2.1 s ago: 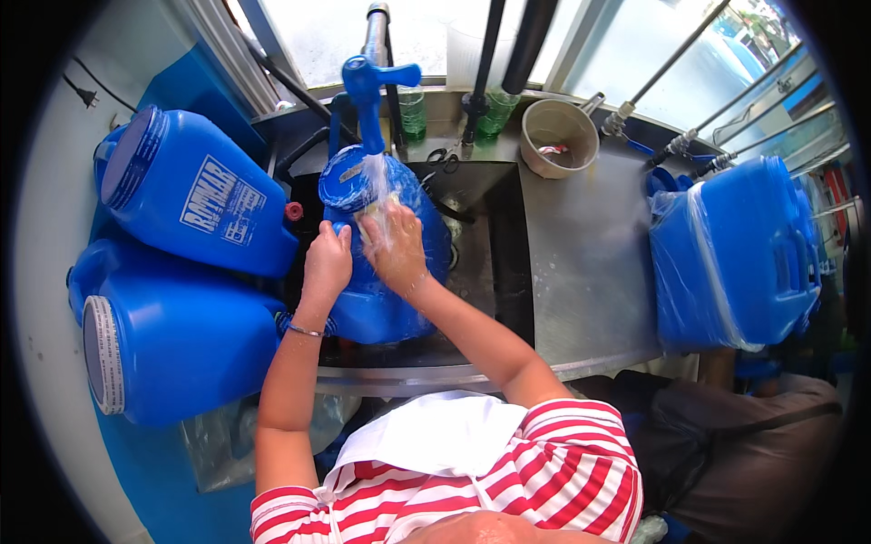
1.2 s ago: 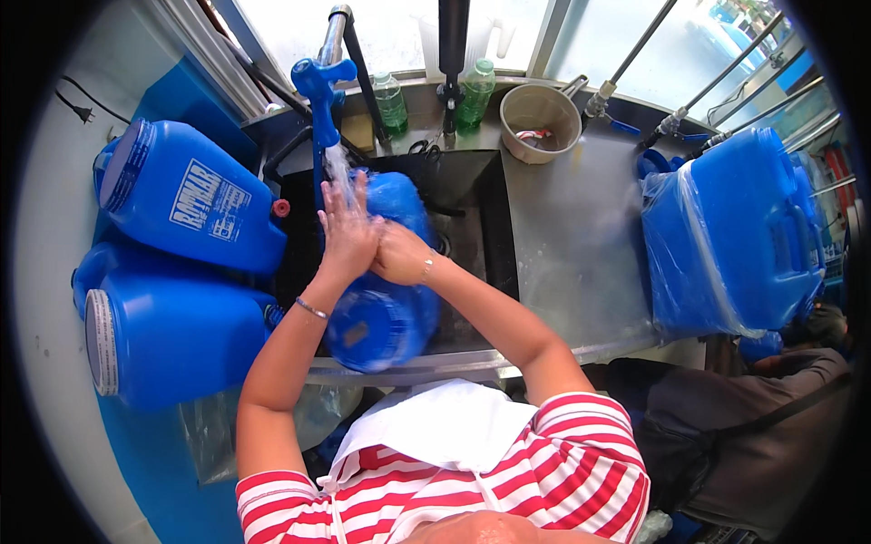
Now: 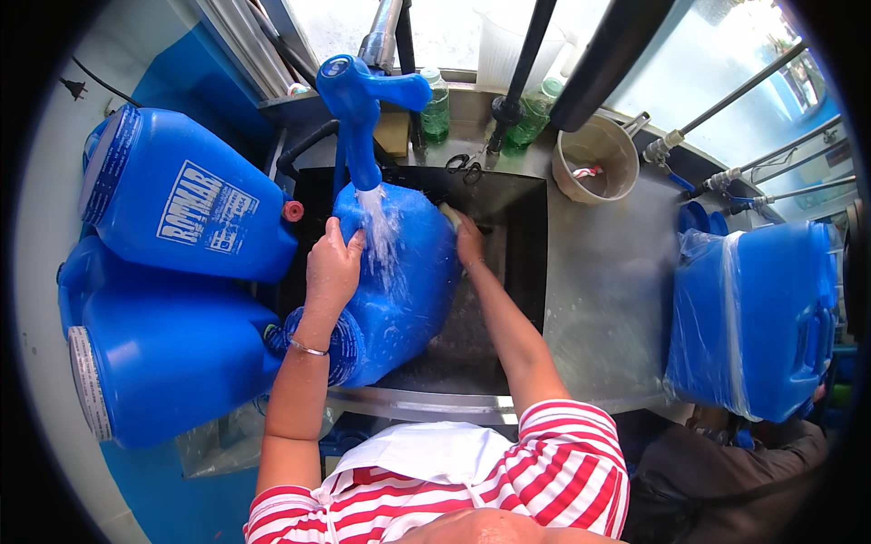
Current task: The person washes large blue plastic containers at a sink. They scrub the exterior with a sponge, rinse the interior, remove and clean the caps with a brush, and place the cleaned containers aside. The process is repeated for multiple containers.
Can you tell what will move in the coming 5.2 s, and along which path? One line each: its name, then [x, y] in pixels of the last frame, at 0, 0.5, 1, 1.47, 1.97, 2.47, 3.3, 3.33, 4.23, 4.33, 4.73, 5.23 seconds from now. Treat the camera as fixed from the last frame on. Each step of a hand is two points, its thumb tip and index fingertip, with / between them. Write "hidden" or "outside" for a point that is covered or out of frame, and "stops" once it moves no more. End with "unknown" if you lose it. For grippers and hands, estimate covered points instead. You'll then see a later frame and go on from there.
blue plastic water container: [385, 286] [380, 302] [384, 298] [385, 306] [379, 315] [363, 313] [371, 309] [370, 310] [369, 325] [368, 326] [369, 322] [366, 309]
yellow and green sponge: [450, 215] [436, 253] [487, 249] [521, 247] [574, 244] stops
small blue screw cap: [409, 243] [409, 243] [409, 243] [409, 243] [384, 256] [365, 266] [363, 247] [367, 246] hidden hidden hidden hidden
left hand: [360, 231]/[339, 223] [377, 270]/[361, 253] [397, 291]/[380, 275] [395, 277]/[376, 263] [400, 291]/[381, 275] [371, 274]/[356, 251] [379, 285]/[364, 265] [380, 286]/[365, 266] [403, 299]/[383, 281] [405, 300]/[385, 282] [405, 291]/[385, 276] [396, 276]/[378, 264]
right hand: [454, 219]/[449, 203] [424, 233]/[413, 225] [443, 239]/[438, 247] [536, 229]/[526, 230] [427, 236]/[444, 229] [394, 221]/[384, 209] [382, 196]/[372, 193] [385, 195]/[372, 193] [438, 286]/[447, 275] [436, 283]/[448, 274] [441, 269]/[446, 264] [431, 258]/[422, 245]

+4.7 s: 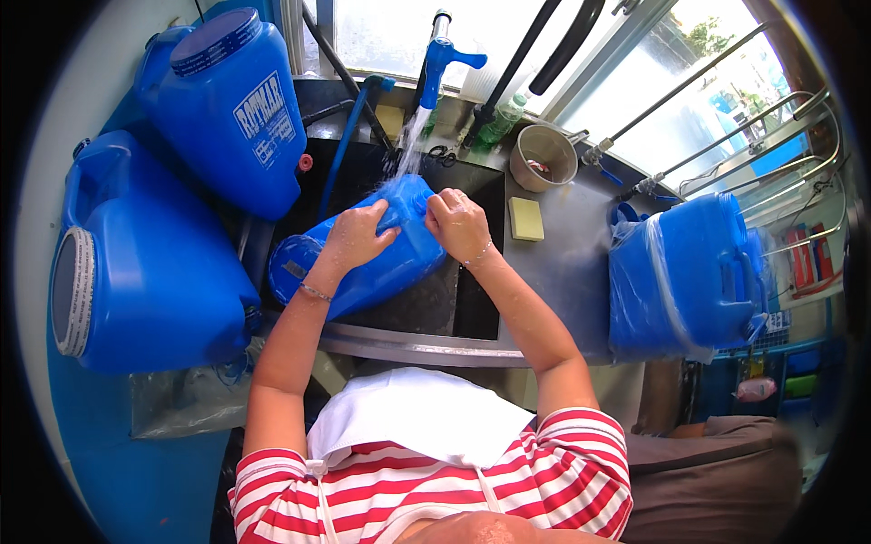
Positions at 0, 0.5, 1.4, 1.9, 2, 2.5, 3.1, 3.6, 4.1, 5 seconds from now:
blue plastic water container: [362, 254] [361, 240] [365, 232] [362, 235] [361, 234] [361, 233] [369, 233] [376, 234] [394, 234] [376, 239]
left hand: [396, 230]/[380, 218] [390, 218]/[375, 209] [386, 213]/[373, 205] [383, 217]/[369, 209] [383, 218]/[368, 210] [382, 216]/[368, 207] [391, 214]/[378, 204] [397, 218]/[382, 209] [396, 216]/[388, 203] [395, 224]/[386, 208]
right hand: [429, 212]/[435, 206] [422, 203]/[419, 189] [417, 203]/[426, 192] [423, 202]/[427, 199] [424, 201]/[426, 197] [421, 204]/[428, 197] [432, 203]/[431, 197] [438, 206]/[442, 201] [435, 197]/[438, 198] [469, 165]/[478, 165]

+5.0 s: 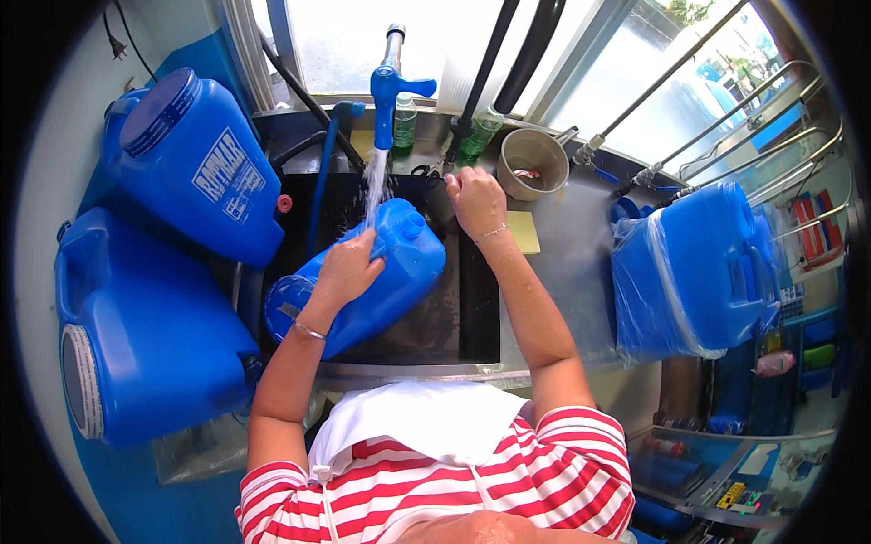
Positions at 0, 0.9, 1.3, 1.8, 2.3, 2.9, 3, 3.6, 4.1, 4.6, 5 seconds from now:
blue plastic water container: [362, 279] [346, 285] [374, 286] [374, 286] [374, 286] [374, 286] [374, 286] [387, 279] [380, 274] stops
small blue screw cap: hidden [387, 205] [382, 212] [404, 230] [407, 232] [385, 227] [391, 226] [393, 221] [381, 230] [391, 220] [405, 216]
red toothbrush: [527, 174] [527, 174] [527, 174] [527, 174] [527, 174] [527, 174] [527, 174] [527, 174] [527, 174] [515, 155] [428, 214]
left hand: [380, 259]/[370, 243] [363, 260]/[350, 248] [384, 234]/[371, 208] [414, 236]/[415, 218] [408, 247]/[405, 215] [394, 239]/[386, 219] [397, 239]/[390, 220] [403, 232]/[394, 218] [397, 240]/[384, 229] [397, 230]/[390, 218] [405, 232]/[402, 218]
right hand: [451, 186]/[461, 184] [396, 193]/[374, 192] [391, 228]/[383, 201] [418, 229]/[418, 222] [427, 212]/[430, 208] [396, 224]/[400, 221] [403, 220]/[408, 219] [439, 206]/[443, 199] [467, 162]/[470, 160] [530, 177]/[532, 157] [460, 219]/[450, 207]

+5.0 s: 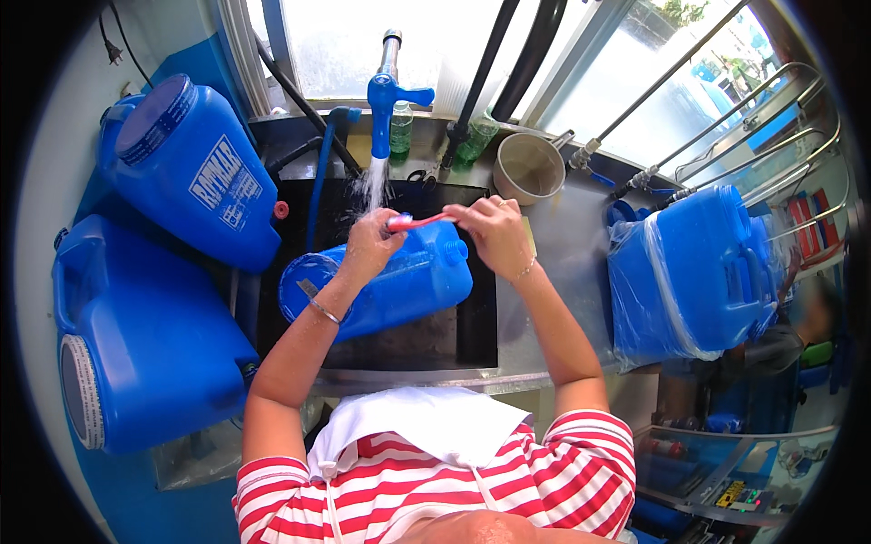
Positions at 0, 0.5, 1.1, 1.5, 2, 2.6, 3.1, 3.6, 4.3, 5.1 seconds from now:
small blue screw cap: [401, 222] [385, 228] [378, 225] [385, 221] [378, 227] [380, 222] [381, 215] [372, 228] [379, 228] [379, 225]
red toothbrush: [425, 220] [417, 222] [413, 210] [417, 205] [405, 214] [421, 204] [418, 206] [411, 217] [409, 213] [406, 221]
left hand: [402, 238]/[399, 224] [395, 236]/[389, 226] [389, 233]/[380, 226] [391, 236]/[386, 223] [390, 235]/[382, 225] [383, 233]/[381, 220] [383, 225]/[377, 214] [382, 237]/[376, 226] [387, 236]/[385, 222] [389, 234]/[376, 213]
right hand: [457, 225]/[447, 213] [447, 216]/[448, 216] [439, 206]/[440, 210] [439, 204]/[441, 205] [433, 208]/[435, 208] [438, 207]/[439, 211] [444, 214]/[442, 216] [434, 215]/[442, 213] stops

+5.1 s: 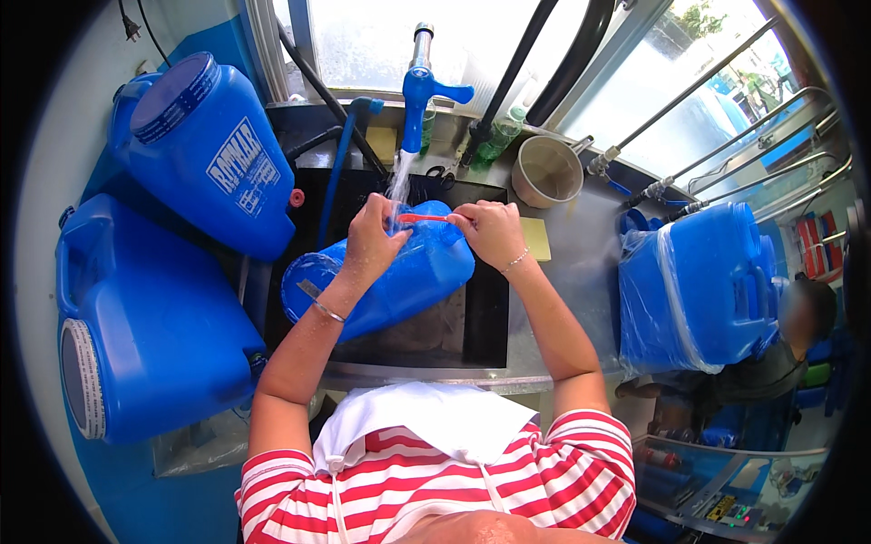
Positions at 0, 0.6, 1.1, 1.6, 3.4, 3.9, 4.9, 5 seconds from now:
blue plastic water container: [385, 273] [385, 273] [385, 273] [385, 273] [391, 280] [411, 283] [396, 282] [395, 282]
small blue screw cap: [397, 219] [403, 231] [403, 224] [388, 223] [421, 246] hidden hidden hidden
red toothbrush: [426, 218] [466, 177] [552, 186] stops
left hand: [407, 229]/[395, 207] [410, 245]/[402, 212] [407, 239]/[399, 209] [398, 233]/[392, 200] [436, 274]/[424, 239] [464, 284]/[468, 250] [398, 278]/[386, 248] [394, 277]/[383, 249]
right hand: [449, 216]/[456, 217] [491, 188]/[496, 186] [433, 196]/[426, 174] [409, 208]/[419, 146] [465, 239]/[474, 235] [491, 281]/[504, 273] [446, 88]/[438, 64] [450, 87]/[441, 66]

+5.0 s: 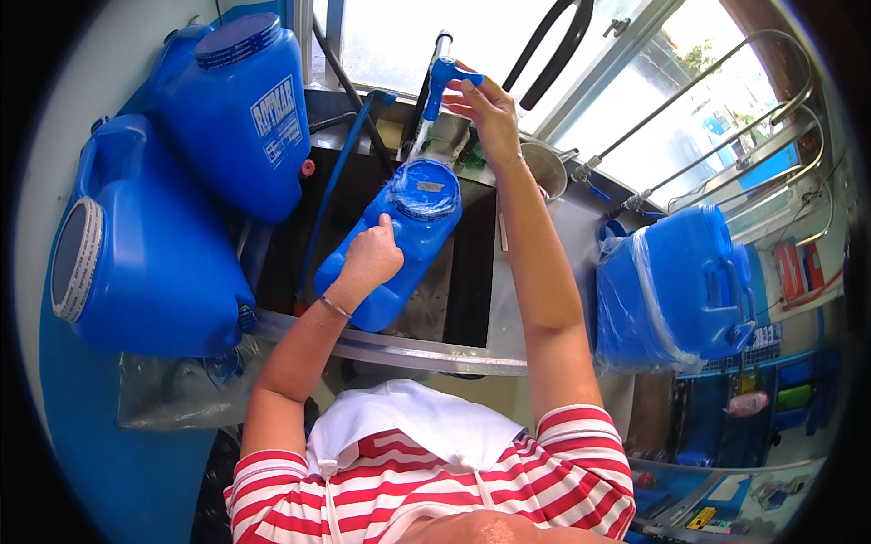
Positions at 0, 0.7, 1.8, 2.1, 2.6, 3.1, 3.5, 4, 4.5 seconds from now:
blue plastic water container: [389, 252] [386, 254] [362, 255] [365, 259] [354, 252] [338, 246] stops
large round blue lid: [426, 189] [432, 190] [403, 195] [404, 224] [405, 180] [378, 209] [410, 220] [402, 214] [399, 194]
red toothbrush: [538, 186] [538, 186] [538, 186] [538, 186] [538, 186] [538, 186] [540, 188] [485, 177] [447, 227]
left hand: [389, 246]/[382, 221] [401, 240]/[383, 234] [353, 238]/[346, 222] [359, 248]/[349, 230] [318, 226]/[304, 220] [335, 208]/[360, 203] [370, 199]/[420, 203] [369, 196]/[405, 195] [373, 178]/[401, 175]
right hand: [462, 78]/[456, 64] [388, 205]/[410, 167] [394, 251]/[360, 218] [421, 252]/[374, 226] [423, 156]/[422, 148] [406, 193]/[395, 195] [502, 178]/[503, 172] [503, 202]/[502, 190] [451, 254]/[445, 237]

